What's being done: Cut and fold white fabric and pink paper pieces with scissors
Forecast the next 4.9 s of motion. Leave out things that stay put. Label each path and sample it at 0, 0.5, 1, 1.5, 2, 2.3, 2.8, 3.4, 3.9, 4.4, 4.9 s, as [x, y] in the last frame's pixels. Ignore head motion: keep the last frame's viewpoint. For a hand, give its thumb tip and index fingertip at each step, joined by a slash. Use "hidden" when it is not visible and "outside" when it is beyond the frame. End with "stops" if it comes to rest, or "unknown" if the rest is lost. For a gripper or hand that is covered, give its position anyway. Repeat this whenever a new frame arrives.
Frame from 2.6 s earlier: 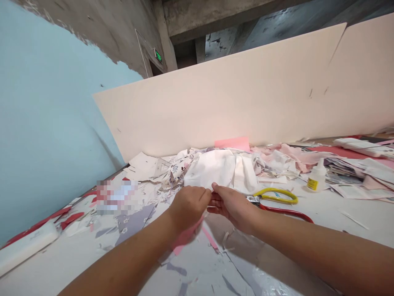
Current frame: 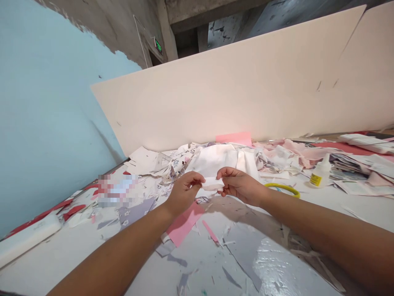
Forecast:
left hand: [198, 184]/[204, 184] [198, 184]/[202, 184] [202, 182]/[199, 175] [200, 183]/[203, 180] [200, 185]/[201, 181] [200, 188]/[201, 180] [207, 182]/[208, 178] [202, 179]/[201, 186] [205, 180]/[205, 186] [207, 183]/[205, 190] [212, 189]/[211, 193]
right hand: [221, 181]/[220, 178] [224, 185]/[219, 186] [220, 180]/[215, 173] [222, 181]/[218, 178] [222, 181]/[220, 178] [220, 187]/[219, 175] [216, 179]/[217, 180] [212, 182]/[216, 188] [212, 185]/[218, 188] [210, 189]/[216, 193] [213, 181]/[219, 184]

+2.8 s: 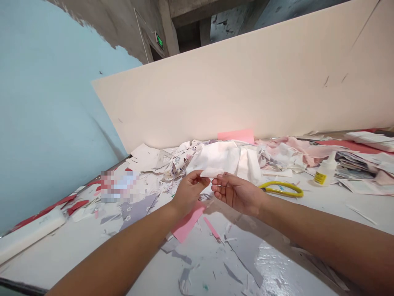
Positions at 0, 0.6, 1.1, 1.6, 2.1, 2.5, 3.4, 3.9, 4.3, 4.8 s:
small white fabric piece: [209, 175] [209, 182] [209, 176] [209, 185] [212, 181] [208, 177] [200, 173] [197, 168] [195, 169] [196, 172]
red and yellow scissors: [268, 191] [268, 191] [268, 191] [268, 191] [268, 191] [268, 195] [268, 194] [253, 193] [245, 197] [240, 198]
left hand: [209, 179]/[210, 175] [204, 176]/[203, 183] [207, 177]/[207, 183] [209, 180]/[207, 187] [214, 186]/[213, 190] [212, 182]/[210, 186] [206, 178]/[204, 181] [200, 173]/[200, 178] [201, 173]/[200, 177] [204, 176]/[203, 179]
right hand: [218, 176]/[220, 177] [214, 179]/[219, 185] [214, 181]/[221, 185] [212, 186]/[218, 190] [215, 178]/[221, 181] [278, 193]/[274, 191] [282, 207]/[277, 196] [250, 198]/[262, 203] [242, 209]/[255, 206] [236, 208]/[251, 208]

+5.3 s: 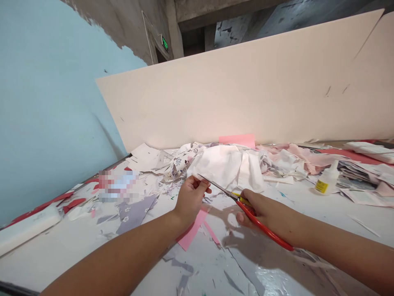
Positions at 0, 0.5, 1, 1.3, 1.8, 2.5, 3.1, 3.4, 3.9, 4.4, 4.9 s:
small white fabric piece: [198, 174] [198, 173] [199, 172] [200, 172] [200, 172] [200, 174] [198, 171] [204, 175] [204, 176] [205, 177] [209, 180]
left hand: [207, 180]/[206, 182] [206, 178]/[205, 182] [207, 178]/[206, 183] [208, 178]/[206, 181] [207, 178]/[206, 181] [208, 178]/[205, 183] [203, 175]/[204, 182] [207, 177]/[208, 187] [207, 178]/[208, 187] [207, 178]/[208, 186] [212, 183]/[214, 190]

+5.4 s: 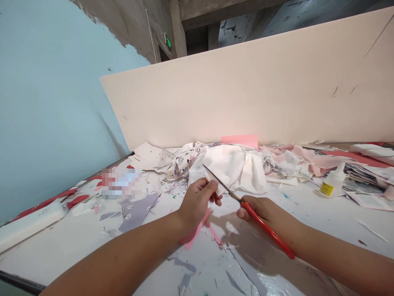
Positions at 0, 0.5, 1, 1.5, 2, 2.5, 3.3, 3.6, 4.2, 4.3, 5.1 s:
small white fabric piece: [213, 180] [214, 181] [233, 209] [231, 202] [230, 201] [218, 184] [218, 188] [219, 188] stops
red and yellow scissors: [246, 206] [246, 204] [253, 179] [257, 175] [258, 177] [260, 179] [262, 200] [260, 201] stops
left hand: [215, 181]/[217, 191] [215, 182]/[215, 193] [233, 208]/[229, 216] [231, 208]/[231, 211] [236, 193]/[237, 207] [221, 183]/[222, 193] [221, 187]/[222, 197] [223, 189]/[224, 199] stops
right hand: [236, 214]/[251, 220] [238, 208]/[252, 218] [235, 193]/[243, 195] [236, 187]/[245, 189] [237, 185]/[243, 189] [252, 189]/[255, 188] [259, 218]/[266, 209] [255, 216]/[268, 213] [253, 214]/[268, 215] stops

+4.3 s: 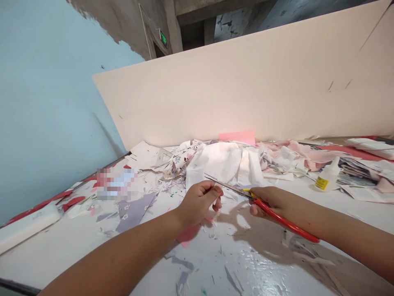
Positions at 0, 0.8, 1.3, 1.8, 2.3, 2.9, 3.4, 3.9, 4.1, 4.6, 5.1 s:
small white fabric piece: [216, 187] [216, 188] [213, 188] [214, 186] [219, 197] [210, 193] [209, 187] [191, 218] [191, 221] [191, 223] [193, 208]
pink paper piece: [189, 232] [189, 232] [189, 232] [189, 232] [189, 232] [189, 232] [189, 232] [189, 232] [189, 232] [187, 231] [192, 215]
left hand: [221, 188]/[221, 196] [220, 186]/[221, 196] [210, 178]/[219, 188] [217, 184]/[222, 188] [231, 201]/[222, 195] [212, 178]/[216, 177] [205, 193]/[204, 186] [183, 222]/[185, 206] [184, 228]/[185, 211] [182, 232]/[185, 214] [181, 216]/[177, 215]
right hand: [248, 211]/[264, 212] [248, 211]/[266, 214] [253, 201]/[268, 205] [260, 198]/[271, 205] [229, 195]/[231, 198] [211, 186]/[224, 185] [217, 171]/[223, 171] [201, 200]/[204, 204] [202, 203]/[202, 206] [198, 205]/[200, 198] [205, 193]/[203, 182]

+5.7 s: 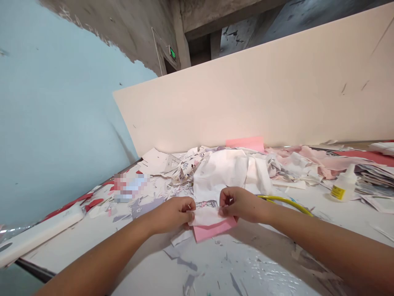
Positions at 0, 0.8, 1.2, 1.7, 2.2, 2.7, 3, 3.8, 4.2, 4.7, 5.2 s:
small white fabric piece: [207, 215] [180, 234] stops
red and yellow scissors: [268, 200] [266, 202] [272, 202] [242, 170] [256, 146] [250, 151] [244, 156] [260, 219] [250, 210] [239, 209] [243, 206]
pink paper piece: [214, 226] [228, 232] stops
large white fabric: [231, 172] [231, 172] [231, 173] [227, 165] [222, 158] [225, 165] [223, 170] [230, 170] stops
left hand: [191, 216]/[192, 217] [187, 190]/[188, 184] [200, 180]/[196, 172] [201, 169]/[192, 155] [198, 161]/[195, 154] [201, 170]/[197, 157] [195, 179]/[194, 163] [197, 176]/[192, 162] stops
right hand: [222, 213]/[225, 208] [268, 209]/[279, 212] [285, 209]/[291, 209] [231, 174]/[246, 180] [231, 149]/[240, 154] [238, 159]/[252, 162] [239, 165]/[248, 170] [254, 191]/[267, 245] [246, 190]/[259, 233] [238, 191]/[240, 227] [243, 188]/[245, 223]

